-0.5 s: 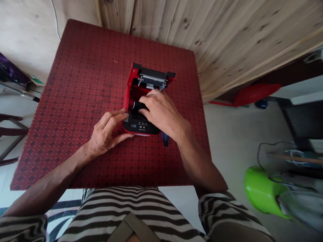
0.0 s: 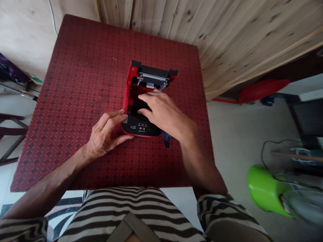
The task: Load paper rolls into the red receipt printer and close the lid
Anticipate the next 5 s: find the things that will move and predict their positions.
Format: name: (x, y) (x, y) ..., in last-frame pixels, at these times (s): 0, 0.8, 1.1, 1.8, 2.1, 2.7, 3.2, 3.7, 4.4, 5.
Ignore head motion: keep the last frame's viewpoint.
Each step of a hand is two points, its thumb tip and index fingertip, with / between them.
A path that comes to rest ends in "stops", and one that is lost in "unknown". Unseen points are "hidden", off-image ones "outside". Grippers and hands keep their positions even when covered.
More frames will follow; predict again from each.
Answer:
red receipt printer with black lid: (146, 99) (145, 105) (146, 106) (145, 107) (146, 107) (146, 108) (147, 102) stops
black paper roll with white end: (140, 106) (142, 109) (142, 109) (142, 109) (142, 109) (142, 109) (142, 109) (138, 105) (175, 134) (156, 150)
left hand: (132, 137)/(128, 117) (142, 84)/(148, 58) (138, 132)/(142, 107) (138, 139)/(142, 111) (131, 137)/(132, 120) (129, 136)/(132, 118) (132, 134)/(129, 118) (130, 135)/(129, 116) (131, 134)/(130, 117) (132, 135)/(132, 116)
right hand: (141, 108)/(137, 106) (151, 122)/(142, 121) (151, 127)/(142, 125) (156, 131)/(149, 122) (158, 144)/(166, 135) (151, 140)/(159, 129) (164, 140)/(173, 127) (142, 102)/(137, 102) (168, 140)/(167, 129) (156, 160)/(161, 142)

